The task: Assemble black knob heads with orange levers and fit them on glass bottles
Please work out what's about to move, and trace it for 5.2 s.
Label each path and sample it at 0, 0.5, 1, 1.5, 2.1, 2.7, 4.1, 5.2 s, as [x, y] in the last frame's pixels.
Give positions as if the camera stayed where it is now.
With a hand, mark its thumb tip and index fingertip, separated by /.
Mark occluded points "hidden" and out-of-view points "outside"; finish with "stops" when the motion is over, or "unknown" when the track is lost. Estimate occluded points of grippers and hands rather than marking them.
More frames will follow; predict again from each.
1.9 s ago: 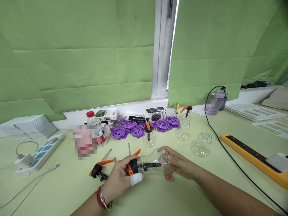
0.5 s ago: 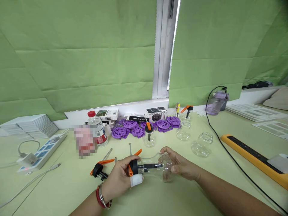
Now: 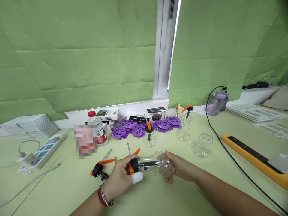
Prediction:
clear glass bottle: [158, 164] [158, 161] [156, 157] [157, 161] [159, 163] [157, 161] stops
right hand: [166, 149]/[157, 159] [166, 153]/[157, 152] [168, 162]/[160, 141] [168, 150]/[157, 153] [168, 151]/[158, 158] [167, 159]/[158, 148] [166, 158]/[158, 146] [168, 158]/[158, 151]

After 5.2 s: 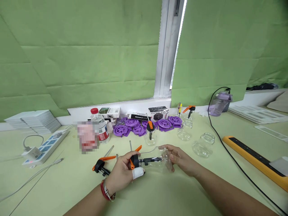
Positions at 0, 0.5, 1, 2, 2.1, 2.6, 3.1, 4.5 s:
black pump head with orange lever: [135, 161] [134, 159] [136, 161] [135, 161] [135, 161] [135, 161] [137, 164] [168, 126]
clear glass bottle: [158, 160] [158, 156] [159, 160] [158, 160] [158, 159] [158, 158] [160, 161] [167, 138]
left hand: [146, 171]/[141, 156] [144, 167]/[140, 154] [146, 171]/[142, 155] [145, 171]/[142, 155] [145, 169]/[141, 154] [145, 170]/[141, 155] [147, 174]/[144, 157] [125, 168]/[124, 154]
right hand: [169, 156]/[159, 149] [171, 163]/[163, 137] [169, 153]/[158, 147] [169, 152]/[157, 147] [171, 155]/[159, 143] [168, 159]/[159, 144] [167, 150]/[160, 154] [166, 142]/[167, 132]

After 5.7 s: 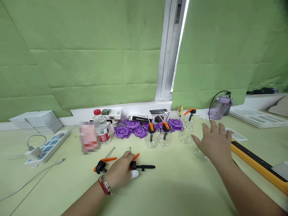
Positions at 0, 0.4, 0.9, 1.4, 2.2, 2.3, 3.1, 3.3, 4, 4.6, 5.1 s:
black pump head with orange lever: [134, 166] [134, 167] [133, 166] [131, 156] [139, 160] [139, 160] [139, 160] [139, 160] [137, 156] [139, 160] [138, 158]
clear glass bottle: [201, 152] [184, 154] [162, 156] [165, 152] [161, 163] [162, 162] [162, 164] [163, 164] [159, 156] [161, 161] [159, 160]
left hand: [137, 171]/[137, 162] [131, 179]/[136, 157] [135, 178]/[138, 163] [133, 163]/[134, 152] [142, 169]/[144, 154] [143, 169]/[144, 154] [143, 164]/[145, 156] [144, 164]/[145, 156] [141, 160]/[142, 152] [144, 164]/[144, 155] [142, 163]/[143, 155]
right hand: [194, 134]/[203, 124] [182, 146]/[183, 139] [166, 172]/[163, 146] [170, 163]/[165, 143] [167, 177]/[158, 153] [167, 178]/[158, 154] [167, 177]/[159, 152] [167, 176]/[162, 149] [168, 160]/[161, 143] [167, 147]/[159, 156] [168, 160]/[160, 145]

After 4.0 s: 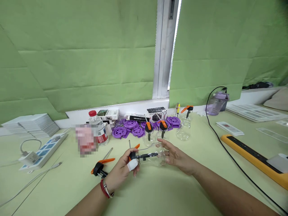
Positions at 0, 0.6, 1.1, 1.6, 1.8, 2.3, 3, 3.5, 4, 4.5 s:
clear glass bottle: [156, 155] [158, 160] [156, 159] [158, 161] [156, 157] [159, 161] [157, 159] stops
left hand: [138, 160]/[140, 152] [141, 164]/[142, 155] [140, 163]/[141, 154] [141, 164]/[141, 156] [139, 161]/[140, 154] [141, 165]/[142, 156] stops
right hand: [166, 159]/[159, 141] [165, 146]/[158, 154] [165, 159]/[157, 144] [165, 147]/[155, 151] [166, 161]/[158, 141] [165, 148]/[157, 159] [165, 158]/[157, 144] [165, 146]/[155, 152] [163, 153]/[156, 147] [166, 162]/[157, 146]

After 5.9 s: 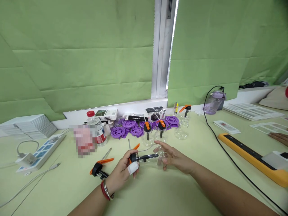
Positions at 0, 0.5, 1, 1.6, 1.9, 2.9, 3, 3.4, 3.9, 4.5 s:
black pump head with orange lever: [134, 158] [135, 158] [134, 159] [133, 155] [132, 148] [131, 129] stops
clear glass bottle: [156, 157] [157, 157] [156, 158] [145, 170] [135, 163] [132, 142] stops
black pump head with orange lever: [97, 169] [97, 169] [97, 169] [97, 169] [97, 169] [101, 169] [105, 169] [119, 165] [124, 164] [119, 151]
clear glass bottle: [181, 130] [181, 130] [181, 130] [181, 130] [181, 130] [181, 130] [181, 130] [181, 130] [185, 127] [163, 150]
left hand: [138, 162]/[139, 154] [139, 164]/[140, 154] [138, 163]/[139, 154] [139, 166]/[131, 143] [136, 159]/[127, 139] [96, 181]/[112, 159] [99, 178]/[114, 159] [119, 173]/[125, 164] [127, 173]/[129, 162] [124, 157]/[124, 147]
right hand: [164, 159]/[156, 142] [165, 148]/[156, 143] [161, 156]/[155, 144] [152, 168]/[145, 157] [151, 174]/[145, 157] [134, 161]/[131, 146] [138, 162]/[134, 148] [174, 134]/[187, 123] [179, 131]/[190, 126] [168, 162]/[162, 140]

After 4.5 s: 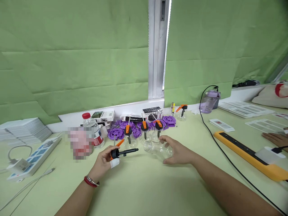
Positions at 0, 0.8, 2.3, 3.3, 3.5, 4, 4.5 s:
black pump head with orange lever: [115, 154] [124, 160] [132, 165] [129, 162] [129, 161] stops
clear glass bottle: [160, 150] [156, 160] [153, 165] [150, 159] [150, 158] stops
left hand: [120, 159]/[121, 149] [129, 169]/[130, 156] [139, 174]/[139, 162] [136, 168]/[136, 159] [136, 167]/[135, 157] [135, 168]/[135, 158] [134, 166]/[133, 156]
right hand: [165, 163]/[158, 140] [162, 175]/[154, 150] [153, 161]/[151, 155] [157, 149]/[151, 151] [158, 147]/[151, 151] [158, 156]/[151, 145] [157, 156]/[150, 144]

